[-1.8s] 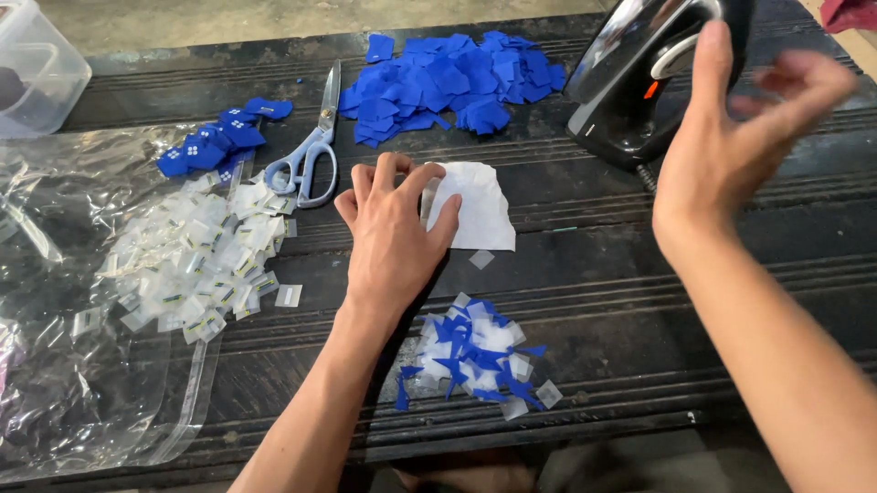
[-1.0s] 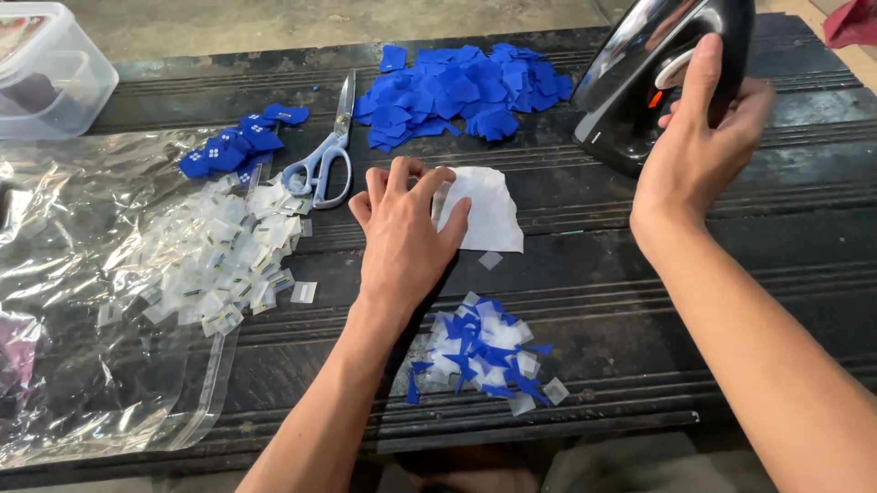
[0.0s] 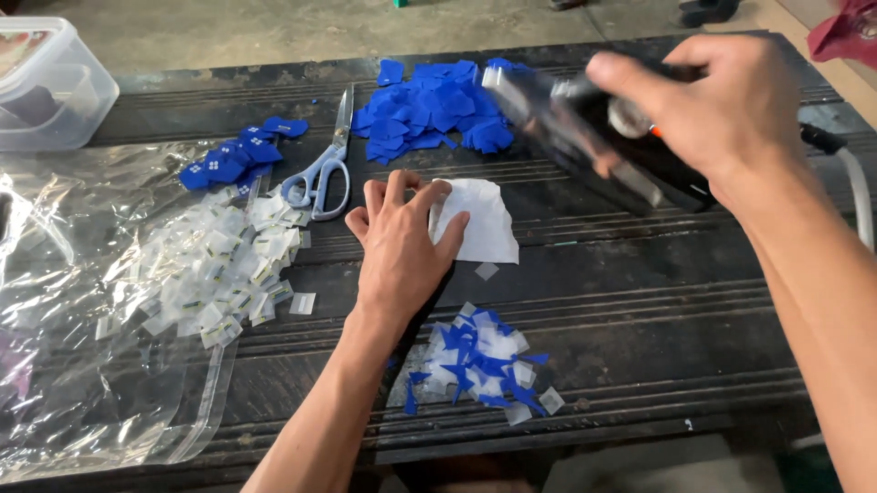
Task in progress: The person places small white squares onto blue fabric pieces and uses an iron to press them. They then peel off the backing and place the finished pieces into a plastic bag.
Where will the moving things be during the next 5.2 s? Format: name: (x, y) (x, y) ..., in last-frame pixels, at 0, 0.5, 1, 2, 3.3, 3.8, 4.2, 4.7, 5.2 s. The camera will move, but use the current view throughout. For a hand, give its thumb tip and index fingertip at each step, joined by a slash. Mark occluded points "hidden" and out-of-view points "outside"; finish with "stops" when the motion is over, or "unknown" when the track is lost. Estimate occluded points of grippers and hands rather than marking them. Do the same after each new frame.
black clothes iron: (610, 134) (591, 186) (582, 186) (584, 189) (637, 87) (642, 93) stops
left hand: (464, 218)/(449, 195) (471, 225)/(449, 193) (471, 225)/(447, 193) (471, 225)/(447, 193) (471, 225)/(447, 194) (472, 225)/(448, 195) (471, 225)/(443, 181) (480, 243)/(465, 220) (486, 259)/(468, 220)
right hand: (595, 62)/(650, 108) (548, 151)/(617, 138) (534, 149)/(601, 130) (534, 151)/(611, 155) (730, 22)/(702, 51) (735, 57)/(692, 100) (501, 179)/(503, 166) (469, 216)/(478, 193) (474, 212)/(480, 194)

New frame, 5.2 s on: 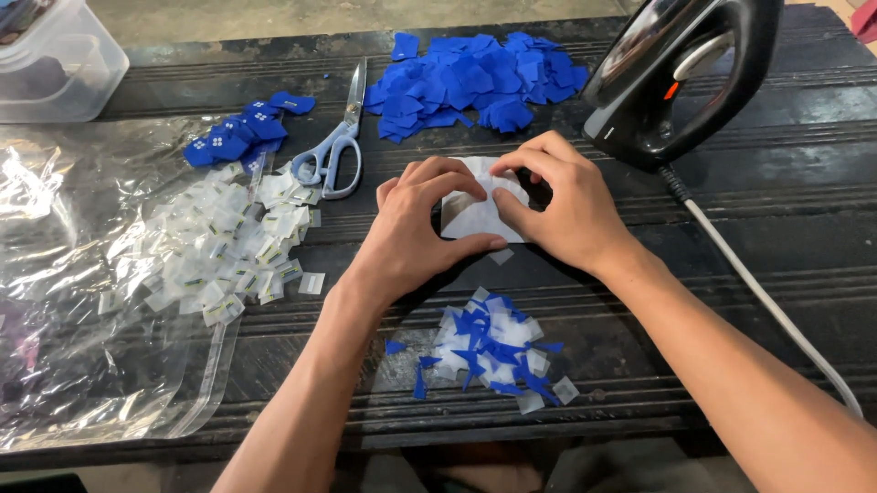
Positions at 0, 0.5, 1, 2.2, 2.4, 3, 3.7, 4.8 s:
white pressing paper: (482, 199) (485, 191) (475, 161) (422, 176) (402, 177) (370, 178) stops
left hand: (502, 243)/(484, 201) (488, 228)/(483, 226) (452, 173)/(452, 175) (428, 173)/(406, 164) (393, 189)/(382, 146) (399, 178)/(411, 136) (474, 192)/(477, 170) (461, 180)/(464, 146)
right hand: (490, 194)/(496, 174) (510, 163)/(499, 162) (515, 175)/(510, 183) (497, 185)/(496, 192) (495, 188)/(496, 192) (486, 185)/(490, 168) (479, 180)/(477, 161) (480, 172)/(480, 160)

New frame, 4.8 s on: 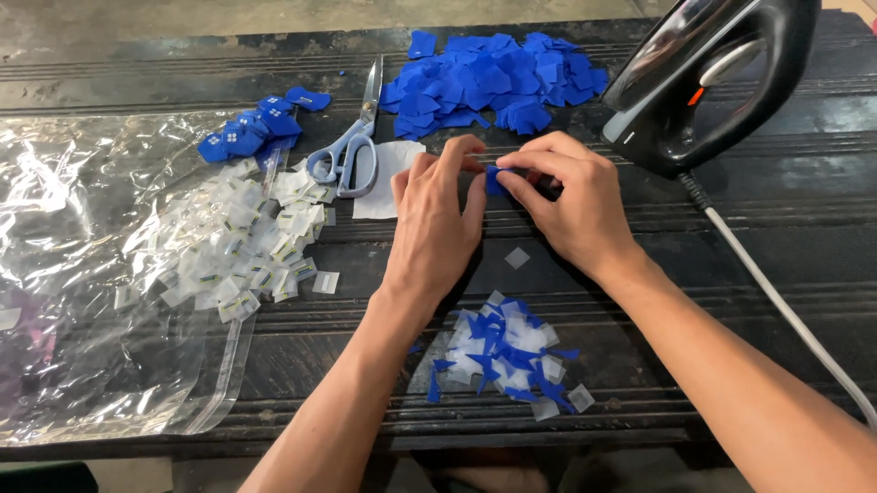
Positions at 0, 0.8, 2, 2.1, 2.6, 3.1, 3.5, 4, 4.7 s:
blue fabric piece with white logo: (496, 181) (501, 171) (497, 175) (498, 175) (489, 168) (491, 171) (492, 170) (492, 171) (475, 154)
clear backing square: hidden (501, 163) (497, 164) (502, 164) (508, 193) (509, 294) hidden hidden hidden
left hand: (480, 183)/(484, 148) (490, 175)/(475, 141) (486, 174)/(466, 132) (484, 175)/(465, 133) (474, 170)/(455, 137) (476, 171)/(460, 140) (478, 171)/(461, 145) (478, 172)/(463, 139) (468, 167)/(443, 135)
right hand: (499, 175)/(499, 163) (503, 177)/(505, 159) (500, 165)/(501, 163) (501, 164)/(504, 161) (511, 186)/(507, 185) (516, 302)/(510, 279) (515, 271)/(521, 279) (516, 271)/(517, 253) (483, 168)/(484, 139)

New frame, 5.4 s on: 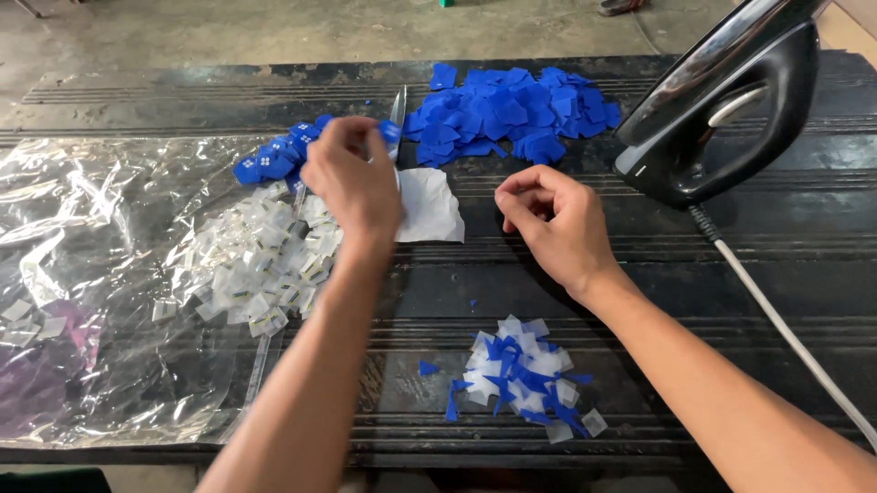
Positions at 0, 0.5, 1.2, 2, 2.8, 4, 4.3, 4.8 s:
blue fabric piece with white logo: (388, 133) (354, 123) (344, 143) stops
plain blue fabric piece: hidden hidden hidden hidden (542, 160) (514, 214) stops
left hand: (375, 138)/(376, 129) (372, 117)/(374, 108) (468, 212)/(475, 198) (470, 222)/(470, 205) (471, 220)/(470, 206) (484, 224)/(512, 212) (486, 228)/(510, 227) (473, 213)/(496, 200)
right hand: (497, 197)/(497, 199) (498, 202)/(497, 204) (527, 190)/(515, 185) (543, 156)/(542, 148) (528, 168)/(536, 167) (538, 199)/(526, 194) (517, 219)/(522, 209) (533, 203)/(527, 197)

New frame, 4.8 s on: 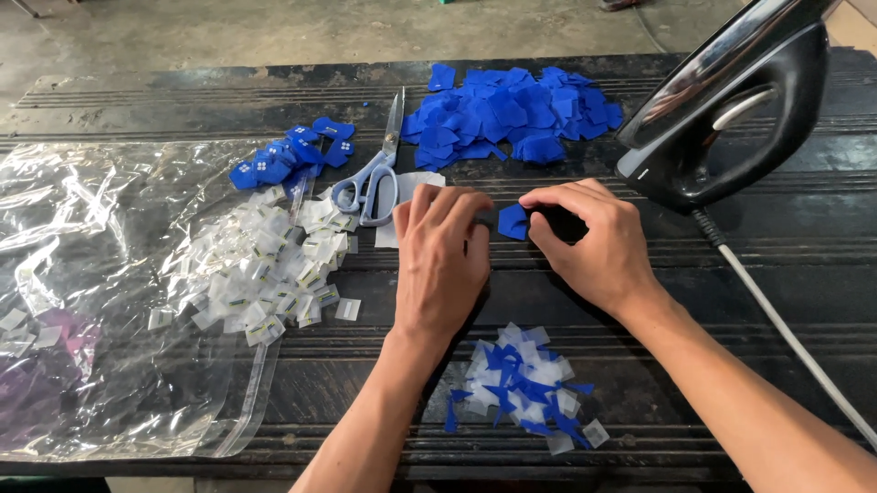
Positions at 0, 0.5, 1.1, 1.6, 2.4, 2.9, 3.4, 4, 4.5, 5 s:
left hand: (470, 223)/(494, 210) (436, 215)/(449, 196) (323, 237)/(298, 199) (293, 215)/(300, 197) (331, 215)/(317, 206) (346, 252)/(340, 226) (306, 210)/(313, 197) (304, 198)/(311, 186) (301, 251)/(292, 213) (266, 299)/(272, 259)

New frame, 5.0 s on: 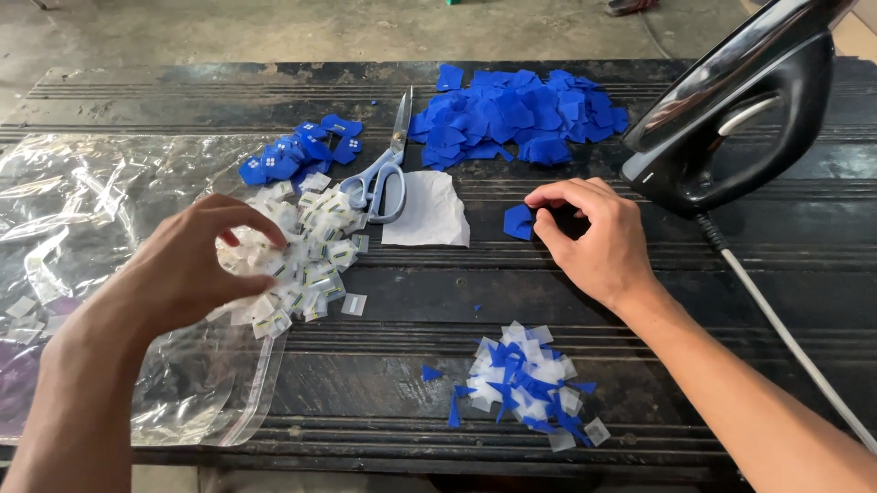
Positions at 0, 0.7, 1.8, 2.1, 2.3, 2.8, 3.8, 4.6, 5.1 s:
clear plastic bag: (116, 267) (116, 267) (76, 283) (51, 287) (52, 287) (53, 285) (74, 289) (104, 292) (104, 292)
pile of small white transfer squares: (288, 256) (288, 256) (260, 242) (250, 246) (248, 242) (253, 240) (272, 241) (304, 247) (304, 247)
left hand: (274, 290)/(280, 252) (272, 267)/(281, 257) (235, 248)/(195, 196) (208, 244)/(159, 201) (202, 243)/(157, 209) (201, 244)/(152, 207) (204, 250)/(151, 211) (295, 274)/(286, 243) (325, 271)/(318, 265)
right hand: (544, 212)/(529, 208) (542, 212)/(528, 206) (251, 316)/(242, 304) (269, 293)/(255, 275) (229, 320)/(236, 276) (267, 298)/(265, 286) (293, 297)/(286, 294) (344, 264)/(338, 261) (358, 269)/(351, 257)

